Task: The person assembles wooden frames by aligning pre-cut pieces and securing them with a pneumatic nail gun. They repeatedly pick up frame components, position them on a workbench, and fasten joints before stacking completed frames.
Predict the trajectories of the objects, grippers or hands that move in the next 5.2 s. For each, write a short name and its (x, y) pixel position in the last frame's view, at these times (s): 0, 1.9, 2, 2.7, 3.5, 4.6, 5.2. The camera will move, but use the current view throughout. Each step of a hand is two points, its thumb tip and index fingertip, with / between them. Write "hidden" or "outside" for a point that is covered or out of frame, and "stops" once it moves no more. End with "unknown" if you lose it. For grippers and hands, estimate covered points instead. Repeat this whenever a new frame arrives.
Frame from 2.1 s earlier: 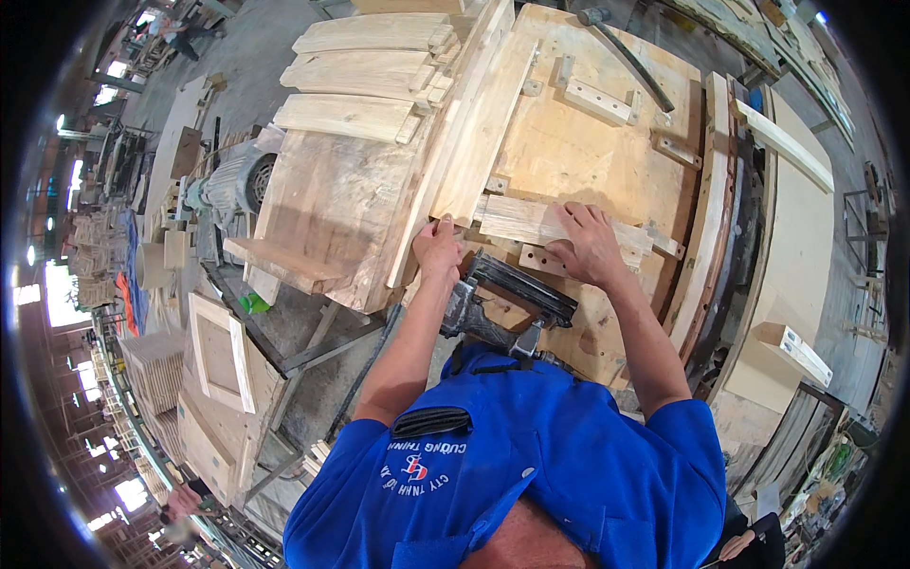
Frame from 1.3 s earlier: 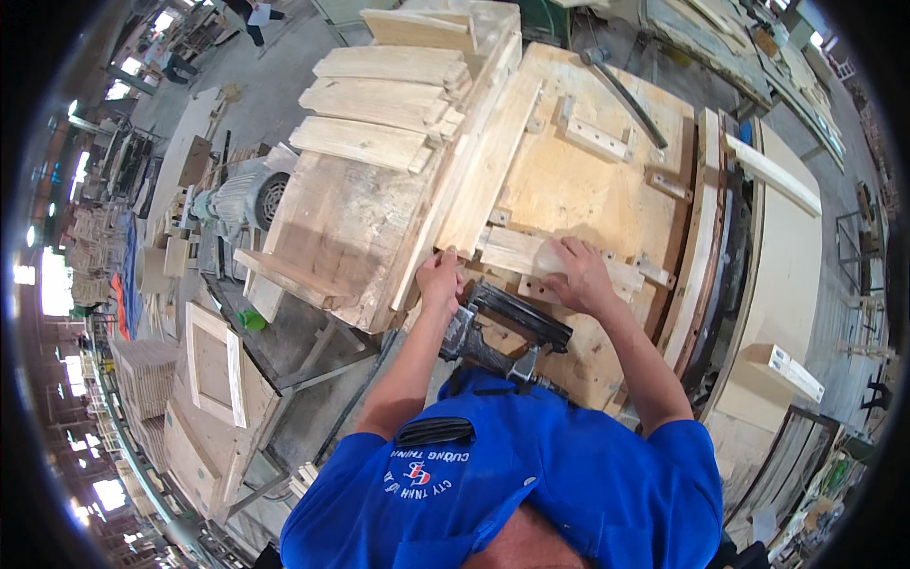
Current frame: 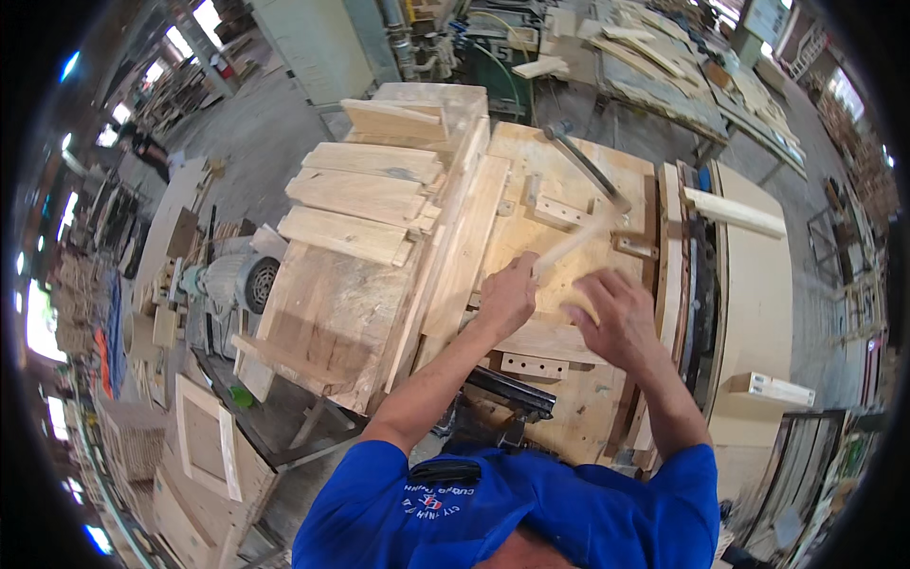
wooden rail with tenon ends: (572, 242) (572, 195) (570, 196) (564, 193) (564, 193) hidden hidden
long slotted wooden stile: (466, 249) (478, 222) (478, 222) (473, 238) (477, 249) (434, 289) (434, 289)
long slotted wooden stile: (772, 390) (772, 390) (772, 390) (773, 380) (765, 418) hidden hidden
left hand: (529, 279)/(528, 263) (479, 244)/(482, 217) (479, 245)/(482, 217) (479, 235)/(481, 206) (481, 238)/(482, 209) (502, 231)/(496, 216) (575, 289)/(563, 279)
right hand: (567, 314)/(577, 287) (554, 203)/(566, 183) (551, 203)/(565, 182) (777, 369)/(767, 373) (775, 452)/(780, 398) (609, 296)/(611, 284) (615, 290)/(620, 282)

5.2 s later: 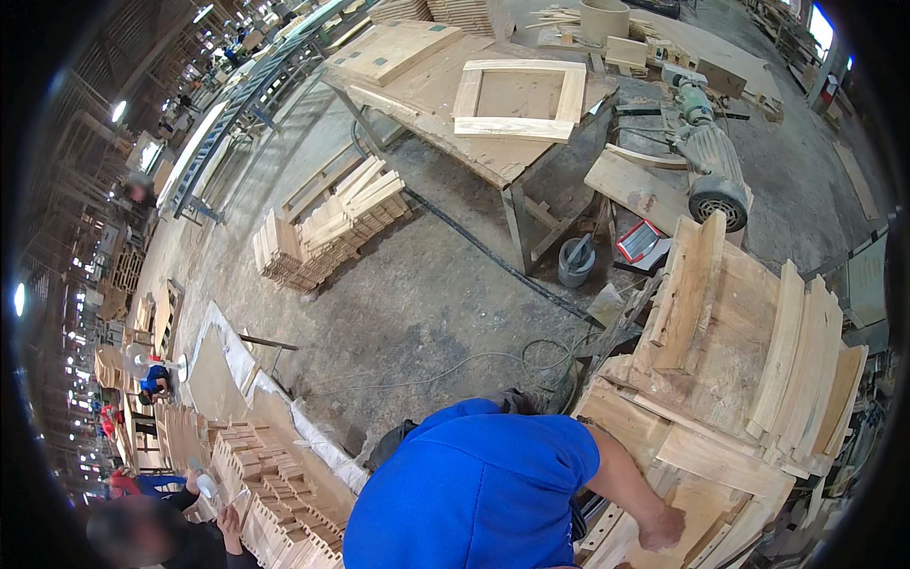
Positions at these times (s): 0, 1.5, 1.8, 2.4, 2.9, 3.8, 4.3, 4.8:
left hand: (649, 553)/(659, 540) (617, 546)/(627, 543) (621, 545)/(632, 538) (618, 550)/(628, 544) (618, 555)/(628, 552) (612, 544)/(618, 538) outside outside
right hand: outside outside outside outside outside outside outside (578, 563)/(573, 553)

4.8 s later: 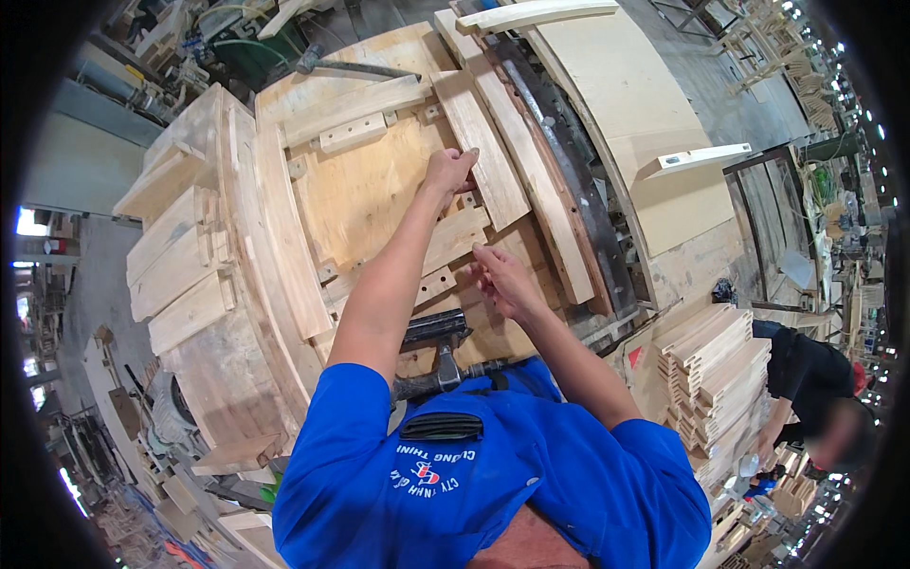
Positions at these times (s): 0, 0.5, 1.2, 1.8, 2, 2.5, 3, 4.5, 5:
wooden rail with tenon ends: (412, 260) (412, 260) (412, 260) (412, 260) (412, 260) (412, 260) (412, 260) (395, 266) (394, 263)
long slotted wooden stile: (481, 149) (480, 143) (477, 145) (476, 138) (477, 138) (477, 138) (477, 137) (454, 153) (454, 153)
left hand: (478, 150)/(473, 162) (479, 148)/(474, 165) (446, 151)/(438, 147) (412, 102)/(402, 79) (411, 102)/(402, 80) (411, 101)/(402, 82) (410, 99)/(402, 82) (423, 254)/(406, 231) (413, 251)/(399, 233)
right hand: (478, 246)/(475, 260) (477, 242)/(476, 256) (461, 148)/(464, 119) (468, 151)/(456, 116) (468, 151)/(458, 115) (470, 151)/(459, 115) (465, 147)/(458, 115) (426, 369)/(418, 358) (416, 389)/(404, 360)

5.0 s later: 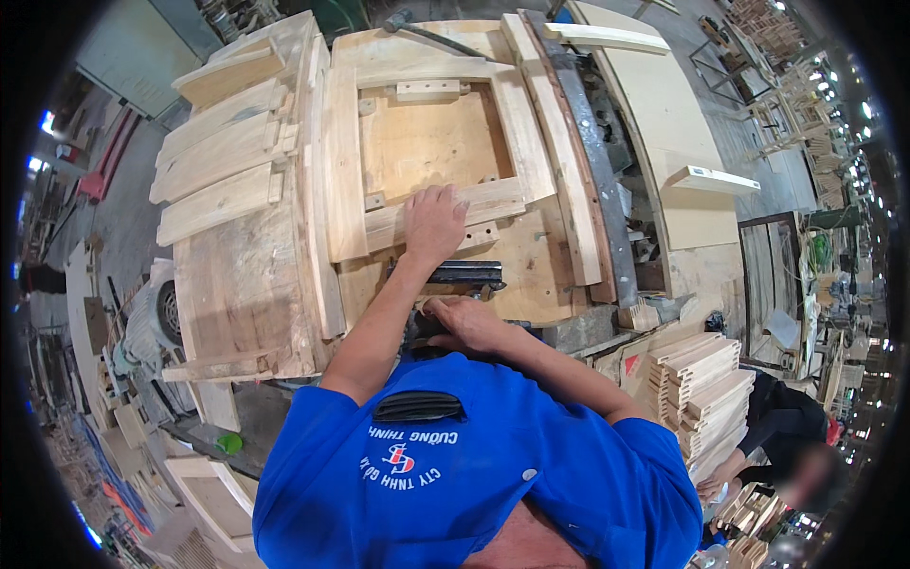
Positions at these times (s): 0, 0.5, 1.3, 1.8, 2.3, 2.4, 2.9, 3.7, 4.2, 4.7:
black pneumatic nail gun: (448, 302) (448, 302) (576, 233) (569, 219) (545, 101) (535, 84) (521, 71) (378, 63) (422, 167) (406, 218)
left hand: (464, 205)/(453, 188) (453, 199)/(452, 191) (526, 231)/(512, 222) (552, 242)/(549, 248) (529, 124)/(526, 139) (523, 107)/(518, 123) (507, 96)/(506, 111) (385, 95)/(390, 109) (430, 202)/(426, 212) (425, 249)/(421, 254)
right hand: (435, 343)/(430, 312) (436, 342)/(431, 308) (607, 212)/(569, 224) (588, 180)/(559, 201) (556, 64)/(538, 87) (544, 47)/(527, 68) (526, 33)/(514, 56) (371, 33)/(374, 59) (420, 122)/(411, 157) (398, 183)/(405, 214)

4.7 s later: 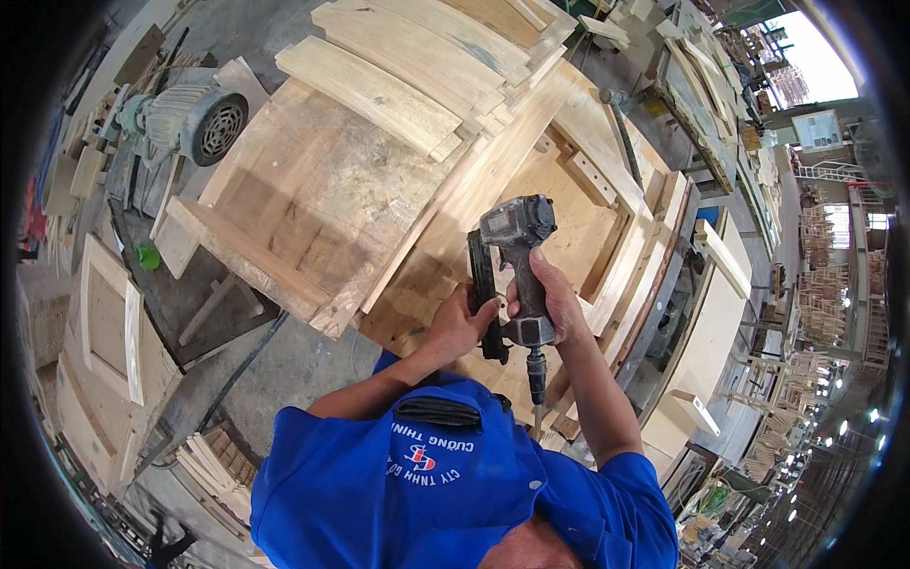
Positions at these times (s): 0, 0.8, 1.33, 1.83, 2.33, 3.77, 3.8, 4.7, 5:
wooden rail with tenon ends: (513, 287) (513, 287) (513, 287) (513, 287) (513, 287) (434, 385) (405, 394) (86, 402) (98, 326)
wooden rail with tenon ends: (600, 154) (600, 154) (600, 154) (600, 154) (600, 154) (877, 206) hidden (79, 283) (69, 324)
long slotted wooden stile: (498, 164) (498, 164) (498, 164) (498, 164) (498, 164) (282, 89) (221, 103) (69, 337) (133, 330)
long slotted wooden stile: (619, 273) (619, 273) (619, 273) (619, 273) (617, 271) (687, 478) (669, 491) (78, 428) (82, 435)
black pneumatic nail gun: (512, 273) (463, 345) (459, 347) (458, 347) stops
left hand: (497, 303)/(483, 297) (438, 334)/(438, 330) (415, 372)/(409, 374) (398, 328)/(405, 337) (414, 358)/(410, 365) (407, 463)/(427, 423) (372, 467)/(388, 427) (160, 437)/(170, 435) (208, 441)/(216, 444)
right hand: (539, 248)/(515, 270) (469, 377)/(480, 335) (426, 371)/(439, 326) (424, 369)/(440, 330) (609, 277)/(633, 275) (701, 462)/(702, 397) (689, 467)/(687, 394) (104, 343)/(105, 331) (145, 368)/(150, 372)

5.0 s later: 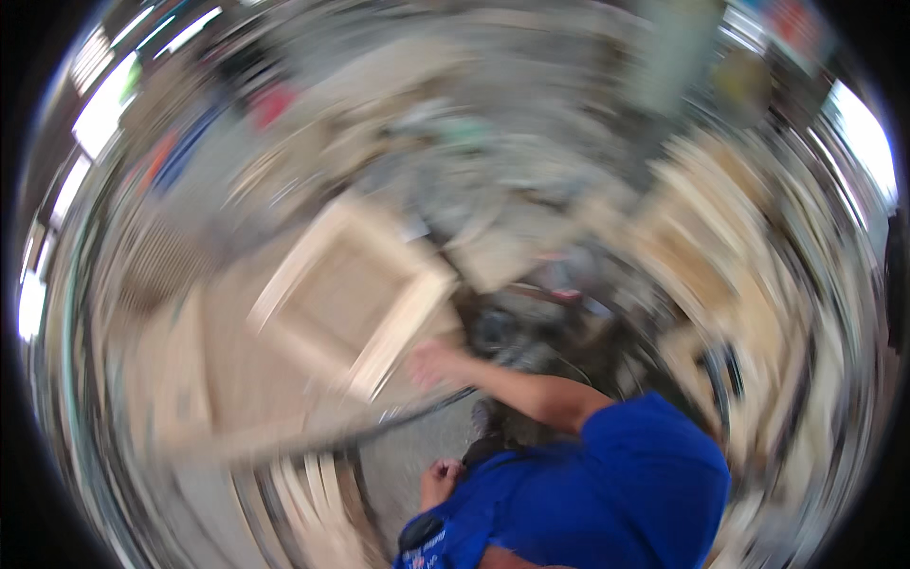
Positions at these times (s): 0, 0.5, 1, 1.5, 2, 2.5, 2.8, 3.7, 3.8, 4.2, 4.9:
left hand: (453, 458)/(460, 463) (554, 413)/(544, 415) (588, 436)/(576, 437) (582, 456)/(571, 457) (610, 425)/(599, 426) (622, 369)/(611, 370) (631, 361)/(620, 362) (685, 406)/(675, 403) (686, 410)/(676, 407) (681, 416)/(671, 413) (686, 439)/(672, 439)
right hand: (408, 357)/(406, 365) (728, 475)/(725, 478) (651, 543)/(644, 543) (624, 540)/(619, 542) (637, 517)/(632, 523) (706, 548)/(704, 555) outside (596, 534)/(597, 529) (593, 532)/(593, 528) (599, 534)/(598, 528) (669, 546)/(666, 538)

